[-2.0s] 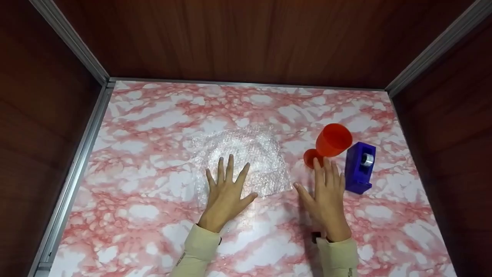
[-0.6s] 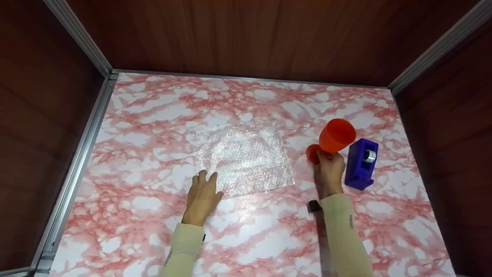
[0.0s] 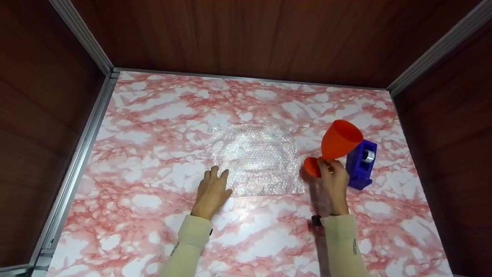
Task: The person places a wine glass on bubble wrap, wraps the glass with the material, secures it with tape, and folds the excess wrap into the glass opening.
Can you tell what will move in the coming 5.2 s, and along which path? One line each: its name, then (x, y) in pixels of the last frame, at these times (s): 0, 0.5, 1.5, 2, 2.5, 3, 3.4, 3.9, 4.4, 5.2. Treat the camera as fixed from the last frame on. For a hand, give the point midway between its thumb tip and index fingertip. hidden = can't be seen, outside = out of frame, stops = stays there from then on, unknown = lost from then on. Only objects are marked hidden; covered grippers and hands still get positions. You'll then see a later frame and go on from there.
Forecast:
orange plastic wine glass: (336, 146) (331, 151) (257, 153) (240, 156) (239, 155) (239, 155) (240, 155) (243, 155) (246, 155) (251, 156)
clear bubble wrap sheet: (256, 160) (270, 165) (273, 165) stops
left hand: (233, 178) (247, 181) (233, 170) (228, 163) (238, 147) (238, 145) (240, 145) stops
right hand: (324, 159) (320, 167) (258, 173) (243, 174) (242, 174) (242, 175) (244, 171) (254, 154) (257, 154) (264, 154)

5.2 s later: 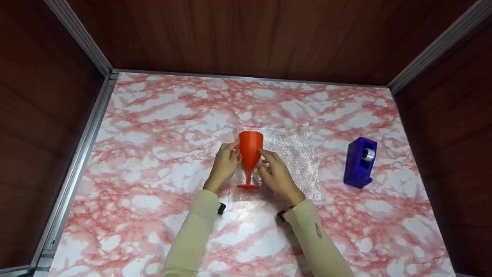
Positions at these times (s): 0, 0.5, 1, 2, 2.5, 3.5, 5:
orange plastic wine glass: (250, 155) (254, 156) (256, 156) (259, 156) stops
left hand: (242, 143) (249, 145) (252, 144) (258, 145) stops
right hand: (262, 154) (267, 155) (270, 155) (272, 156) (269, 158) (270, 156) (274, 157)

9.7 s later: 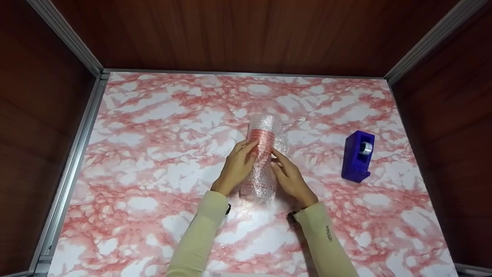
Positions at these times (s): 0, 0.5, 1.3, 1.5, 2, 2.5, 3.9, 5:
left hand: (260, 144) (261, 145) (263, 146) (262, 146) (261, 145) (266, 146) (278, 148) (278, 149)
right hand: (275, 152) (275, 152) (275, 151) (273, 152) (276, 152) (278, 152) (282, 154) (290, 151)

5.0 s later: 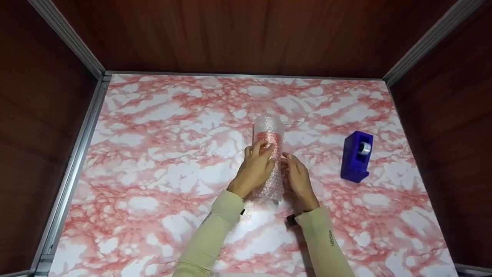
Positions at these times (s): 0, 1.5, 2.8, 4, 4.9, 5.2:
left hand: (277, 149) (262, 160) (276, 156) stops
right hand: (289, 151) (276, 159) (290, 158) (370, 165) stops

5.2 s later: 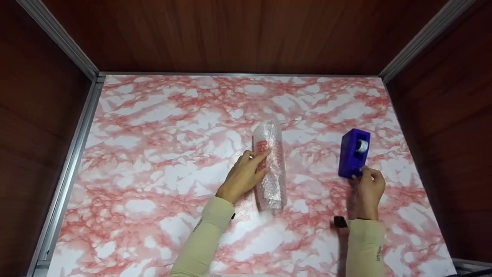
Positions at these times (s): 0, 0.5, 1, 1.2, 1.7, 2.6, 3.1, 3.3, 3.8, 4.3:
piece of clear tape: hidden hidden (359, 173) (359, 173) (360, 172) (338, 167) (310, 157) (297, 157) (274, 156) hidden
right hand: (367, 166) (363, 171) (360, 172) (361, 172) (360, 172) (341, 167) (315, 157) (302, 157) (278, 156) (273, 157)

